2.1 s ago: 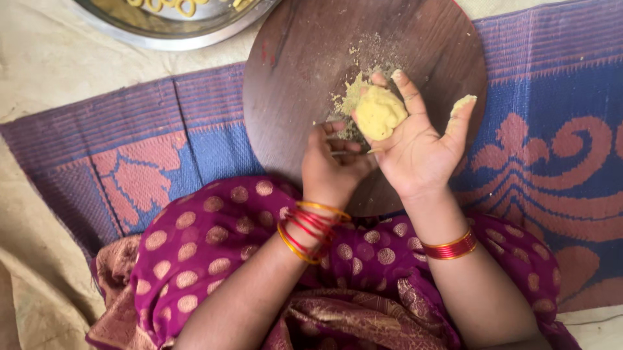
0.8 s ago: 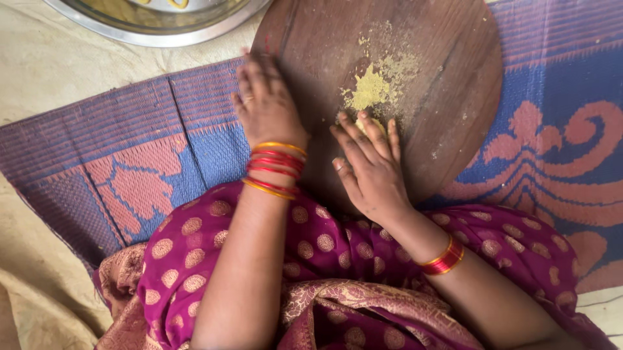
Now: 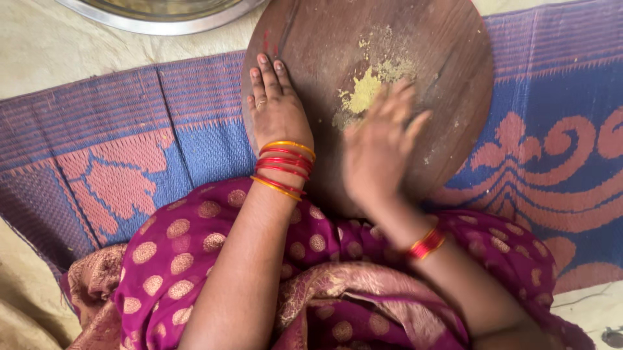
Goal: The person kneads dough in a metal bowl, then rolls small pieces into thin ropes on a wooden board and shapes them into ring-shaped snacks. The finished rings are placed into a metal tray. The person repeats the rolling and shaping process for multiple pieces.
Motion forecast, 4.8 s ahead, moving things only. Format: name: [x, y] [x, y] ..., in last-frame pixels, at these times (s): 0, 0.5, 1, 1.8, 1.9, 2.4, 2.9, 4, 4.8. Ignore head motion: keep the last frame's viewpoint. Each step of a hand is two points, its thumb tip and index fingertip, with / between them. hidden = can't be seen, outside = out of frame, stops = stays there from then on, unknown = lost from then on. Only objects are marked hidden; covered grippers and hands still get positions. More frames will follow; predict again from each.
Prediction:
large yellow dough lump: hidden hidden [363, 158] [403, 108] [391, 112] [385, 156] [403, 135] [403, 129] [396, 134]
left hand: [285, 105]/[273, 57] [286, 106]/[272, 58] [289, 100]/[270, 54] [443, 264]/[397, 211] [447, 255]/[415, 210] [448, 253]/[436, 238] [465, 243]/[445, 252] [357, 141]/[357, 138] [335, 120]/[343, 91]
right hand: [357, 132]/[387, 98] [342, 117]/[379, 76] [350, 166]/[381, 116] [392, 48]/[416, 1] [386, 58]/[415, 6] [411, 131]/[397, 105] [406, 121]/[402, 100] [420, 116]/[405, 94] [414, 119]/[394, 99]

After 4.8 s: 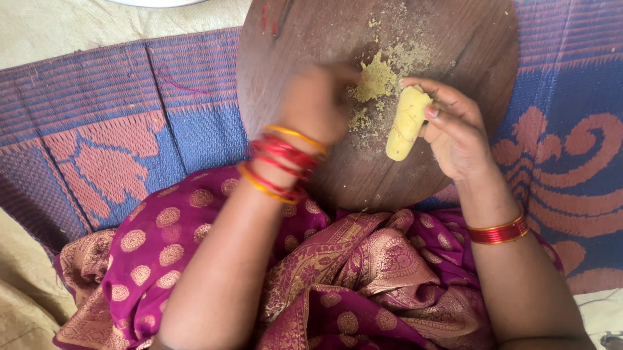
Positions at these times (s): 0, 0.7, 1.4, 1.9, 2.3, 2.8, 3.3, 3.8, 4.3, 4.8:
large yellow dough lump: [408, 122] [413, 121] [426, 101] [404, 82] [411, 146] [396, 131] [406, 87] [361, 110] [385, 162] [383, 119]
left hand: [343, 103]/[354, 71] [383, 133]/[385, 134] [159, 74]/[125, 55] [300, 112]/[220, 45] [298, 113]/[223, 45] [258, 84]/[221, 40] [259, 81]/[224, 40] [252, 74]/[225, 38] [256, 76]/[219, 34] [301, 109]/[222, 37]
right hand: [429, 108]/[409, 83] [436, 106]/[415, 81] [415, 108]/[430, 73] [414, 21]/outside [346, 150]/[372, 92] [311, 151]/[354, 83] [314, 58]/outside [368, 58]/outside [367, 193]/[376, 139] [406, 83]/[433, 14]

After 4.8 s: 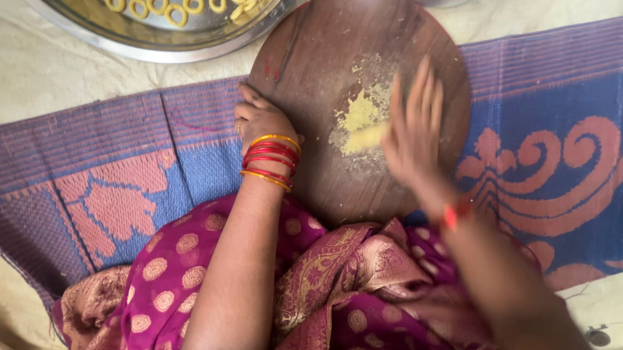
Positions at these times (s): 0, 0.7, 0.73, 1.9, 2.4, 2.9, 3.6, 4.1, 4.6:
large yellow dough lump: [375, 136] [419, 114] [419, 126] [415, 123] [410, 115] [404, 124] [378, 108] [444, 53] outside
small yellow dough piece: hidden hidden hidden hidden hidden hidden [422, 111] [462, 98] [508, 39]
left hand: [301, 139]/[233, 86] [305, 139]/[238, 82] [305, 139]/[237, 83] [413, 136]/[415, 118] [418, 123]/[416, 108] [419, 136]/[414, 121] [371, 76]/[354, 45] [375, 86]/[341, 43] [368, 97]/[339, 62]
right hand: [390, 107]/[402, 58] [328, 115]/[336, 62] [332, 129]/[340, 77] [429, 134]/[430, 107] [438, 111]/[425, 95] [426, 130]/[420, 114] [429, 101]/[409, 102] [482, 93]/[454, 71] [530, 36]/outside

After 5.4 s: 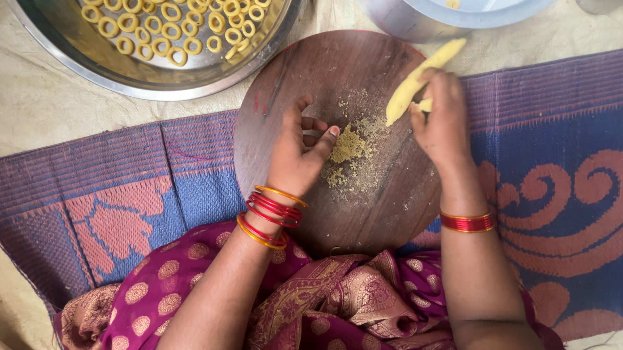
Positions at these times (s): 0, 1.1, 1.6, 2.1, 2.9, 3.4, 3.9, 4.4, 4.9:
small yellow dough piece: [424, 105] [518, 23] [370, 161] [366, 179] [344, 154] [343, 160] [346, 180] [332, 155] [320, 144]
left hand: [334, 134]/[308, 98] [328, 128]/[301, 117] [341, 122]/[340, 108] [331, 134]/[356, 109] [307, 102]/[377, 92] [336, 113]/[371, 124] [342, 110]/[374, 127] [311, 104]/[349, 114] [285, 99]/[338, 92]
right hand: [414, 105]/[422, 75] outside [379, 159]/[362, 139] [415, 154]/[397, 102] [373, 151]/[443, 106] [346, 175]/[426, 101] [350, 169]/[452, 66] [418, 120]/[412, 143] [340, 196]/[328, 138]

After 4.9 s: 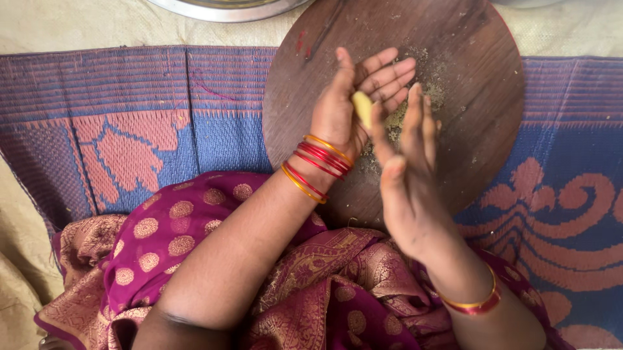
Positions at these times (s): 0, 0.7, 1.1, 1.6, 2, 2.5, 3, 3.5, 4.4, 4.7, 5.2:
small yellow dough piece: [364, 109] [379, 119] [495, 127] [485, 138] [469, 149] [433, 151] [396, 154] [392, 140] [408, 152] [453, 139] [434, 136]
left hand: [337, 48]/[398, 50] [360, 56]/[424, 64] [472, 155]/[475, 115] [500, 150]/[481, 77] [473, 157]/[471, 101] [468, 138]/[459, 71] [329, 88]/[394, 45] [383, 132]/[395, 59] [394, 137]/[408, 76] [450, 183]/[441, 104] [422, 142]/[430, 93]
right hand: [392, 175]/[383, 103] [448, 171]/[380, 124] [561, 109]/[533, 51] [552, 124]/[484, 60] [517, 146]/[468, 83] [480, 169]/[439, 105] [486, 159]/[430, 85] [481, 169]/[448, 100] [494, 153]/[447, 79] [542, 121]/[502, 56] [523, 105]/[467, 47]

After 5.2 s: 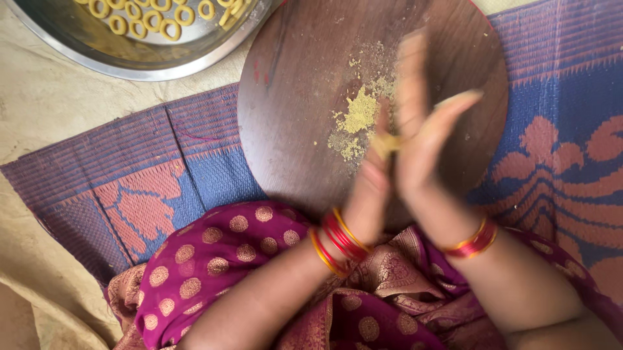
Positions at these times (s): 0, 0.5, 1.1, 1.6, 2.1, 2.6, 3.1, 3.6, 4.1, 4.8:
round wooden board: [373, 99] [373, 99] [373, 99] [373, 99] [362, 94] [359, 93] [353, 92] stops
small yellow dough piece: [386, 143] [330, 102] [377, 143] [366, 139] [366, 139] [366, 139] [352, 129] [345, 126] [347, 125] [354, 99]
left hand: [359, 159]/[383, 96] [268, 88]/[352, 66] [349, 147]/[349, 137] [271, 119]/[261, 109] [252, 110]/[239, 111] [244, 94]/[230, 95] [287, 147]/[233, 81] [395, 278]/[376, 226] [311, 195]/[260, 90] [311, 188]/[254, 88]
right hand: [461, 98]/[405, 42] [362, 131]/[359, 108] [395, 144]/[390, 130] [422, 133]/[408, 124] [488, 107]/[513, 86] [474, 107]/[507, 86] [337, 138]/[344, 82] [344, 132]/[358, 68] [339, 135]/[357, 67] [333, 87]/[356, 9]

